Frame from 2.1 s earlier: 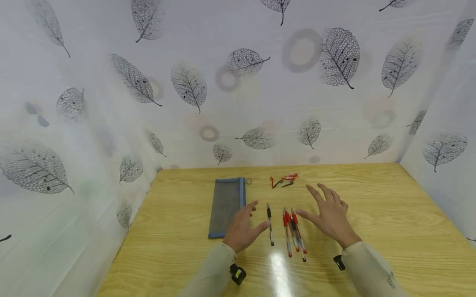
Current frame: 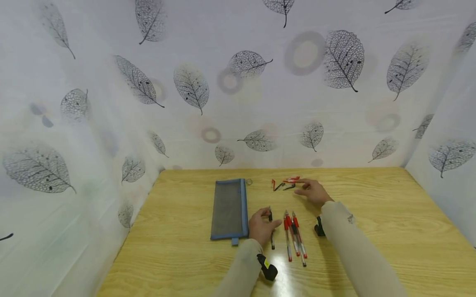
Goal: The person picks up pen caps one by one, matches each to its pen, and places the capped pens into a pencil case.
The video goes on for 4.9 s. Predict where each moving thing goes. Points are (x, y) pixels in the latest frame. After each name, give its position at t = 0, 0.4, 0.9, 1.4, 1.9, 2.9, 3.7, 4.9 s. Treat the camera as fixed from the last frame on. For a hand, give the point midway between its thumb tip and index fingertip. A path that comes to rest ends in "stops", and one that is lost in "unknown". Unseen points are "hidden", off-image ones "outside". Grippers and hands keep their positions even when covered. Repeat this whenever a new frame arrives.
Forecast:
black pen cap: (289, 187) (289, 187) (289, 187) (289, 187) (289, 187) (289, 187) (295, 189) (279, 204)
right hand: (295, 187) (293, 186) (293, 186) (293, 186) (292, 186) (293, 190) (299, 187) (280, 195)

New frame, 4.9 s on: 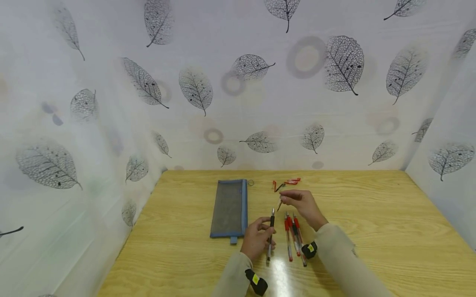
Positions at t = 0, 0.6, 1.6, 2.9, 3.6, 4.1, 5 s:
black gel pen: (271, 234) (269, 234) (271, 235) (272, 232) (264, 223) (262, 221) (257, 220)
black pen cap: (280, 205) (274, 208) (272, 211) (274, 207) (263, 203) (262, 204) (256, 205)
left hand: (274, 224) (272, 223) (274, 226) (274, 221) (266, 219) (267, 217) (280, 223)
right hand: (281, 196) (274, 199) (269, 206) (271, 207) (262, 201) (261, 202) (277, 192)

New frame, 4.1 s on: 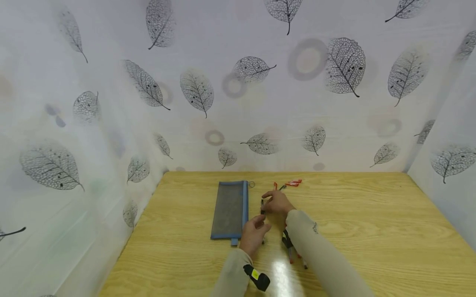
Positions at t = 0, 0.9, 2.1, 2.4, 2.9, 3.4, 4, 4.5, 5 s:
left hand: (268, 219) (281, 225) (287, 228) (290, 230) (288, 232) stops
right hand: (262, 204) (278, 194) (298, 185) (298, 184) (298, 183) (298, 184) (296, 184) (295, 184) (294, 187)

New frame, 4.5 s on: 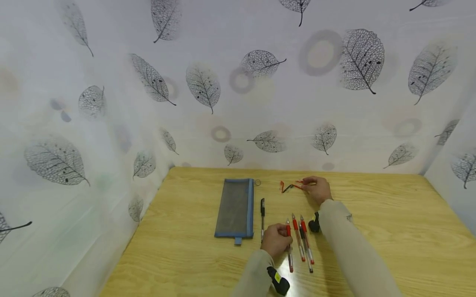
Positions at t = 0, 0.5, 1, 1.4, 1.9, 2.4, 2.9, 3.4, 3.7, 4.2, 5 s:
red pen cap: (299, 186) (299, 186) (299, 187) (303, 188) (299, 198) (299, 208) (293, 212) (290, 214) stops
right hand: (303, 184) (302, 187) (303, 190) (307, 190) (303, 195) (300, 198) (293, 203) (289, 208) (288, 209) (286, 209) (287, 213)

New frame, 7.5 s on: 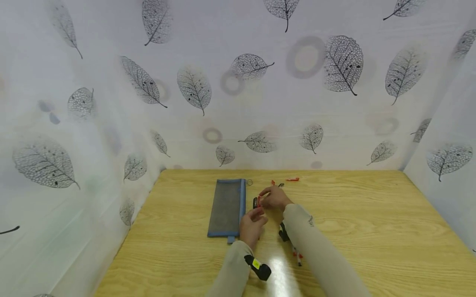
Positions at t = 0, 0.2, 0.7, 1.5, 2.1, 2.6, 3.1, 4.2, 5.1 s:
red pen cap: (293, 179) (293, 179) (293, 179) (293, 179) (293, 179) (292, 180) (292, 183) (296, 187) (301, 189)
left hand: (265, 214) (268, 214) (279, 221) (285, 222) (285, 224) (287, 224) (287, 226) (289, 230) (290, 231)
right hand: (260, 201) (262, 198) (274, 190) (297, 180) (297, 179) (295, 178) (295, 181) (298, 187) (303, 190)

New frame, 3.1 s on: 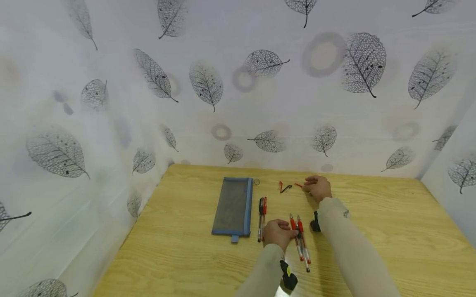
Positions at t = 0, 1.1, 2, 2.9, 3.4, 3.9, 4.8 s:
red gel pen: (296, 237) (296, 240) (293, 241) (292, 242) (291, 245) stops
red pen cap: (301, 186) (305, 189) (310, 192) (315, 205) (315, 207) (308, 213) (294, 220)
right hand: (304, 184) (307, 190) (313, 193) (319, 203) (321, 205) (313, 205) (294, 213)

